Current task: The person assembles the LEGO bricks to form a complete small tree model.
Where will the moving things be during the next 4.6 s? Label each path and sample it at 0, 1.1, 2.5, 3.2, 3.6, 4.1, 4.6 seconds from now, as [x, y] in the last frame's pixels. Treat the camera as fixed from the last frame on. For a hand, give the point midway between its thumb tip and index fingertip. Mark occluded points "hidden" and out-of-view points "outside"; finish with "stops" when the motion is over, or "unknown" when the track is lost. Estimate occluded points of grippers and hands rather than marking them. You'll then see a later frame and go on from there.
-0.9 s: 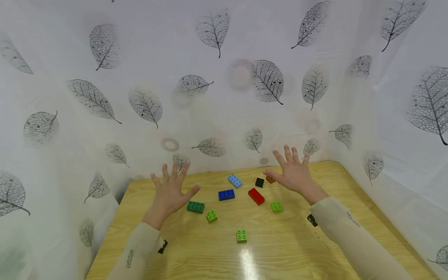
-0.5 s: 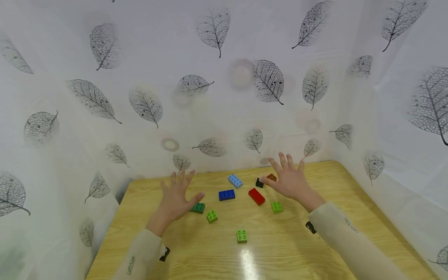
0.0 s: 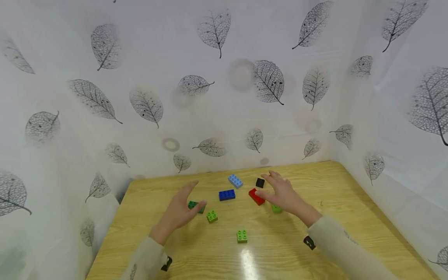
lime green square brick: [212, 216] [212, 216] [212, 216] [215, 217] [220, 218] [224, 220] [232, 225]
left hand: [201, 192] [207, 208] [210, 218] [213, 219] [218, 221] [224, 222] [232, 228]
right hand: [260, 184] [250, 212] [243, 237] stops

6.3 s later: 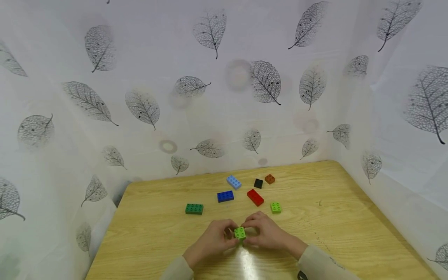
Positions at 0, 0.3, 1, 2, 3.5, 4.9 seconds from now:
lime green square brick: [276, 208] [276, 208] [276, 208] [276, 208] [276, 207] [253, 217]
right hand: [241, 236] [241, 236] [242, 236] [244, 234] [273, 208] [252, 220]

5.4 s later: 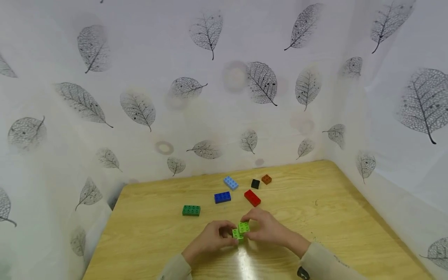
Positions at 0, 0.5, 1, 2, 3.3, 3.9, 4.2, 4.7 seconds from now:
left hand: [238, 236] [237, 237] [238, 236] [236, 239] [226, 231] [196, 203] [194, 206] [193, 209]

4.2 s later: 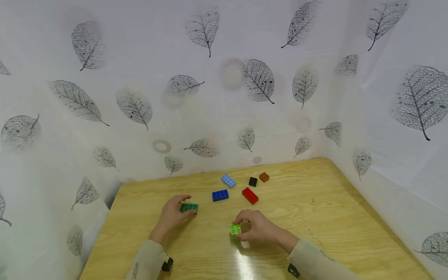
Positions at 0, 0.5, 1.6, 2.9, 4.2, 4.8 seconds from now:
dark green rectangular brick: [189, 208] [189, 208] [197, 210] [217, 221] [224, 227] [225, 227]
left hand: [192, 204] [191, 208] [199, 212] [222, 223] [228, 232] [228, 232]

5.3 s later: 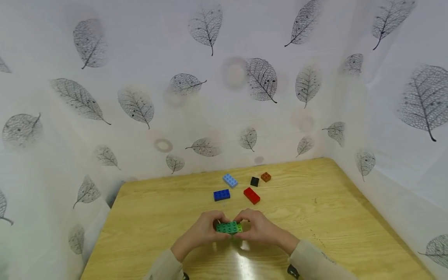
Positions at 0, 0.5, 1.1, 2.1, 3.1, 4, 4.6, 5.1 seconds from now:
red rectangular brick: [252, 195] [252, 195] [251, 195] [252, 195] [248, 208] [246, 219] stops
right hand: [233, 232] [233, 231] [248, 199] [252, 197] [249, 212] [247, 221] [244, 223] [240, 223]

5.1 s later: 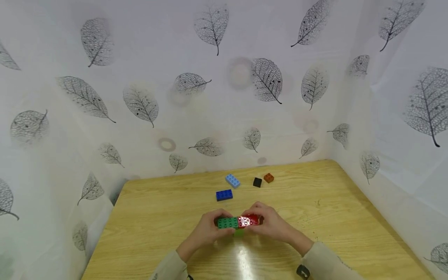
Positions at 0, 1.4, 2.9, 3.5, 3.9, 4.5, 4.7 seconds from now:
left hand: [235, 225] [234, 225] [217, 196] [220, 196] [219, 199] [218, 199] [220, 202]

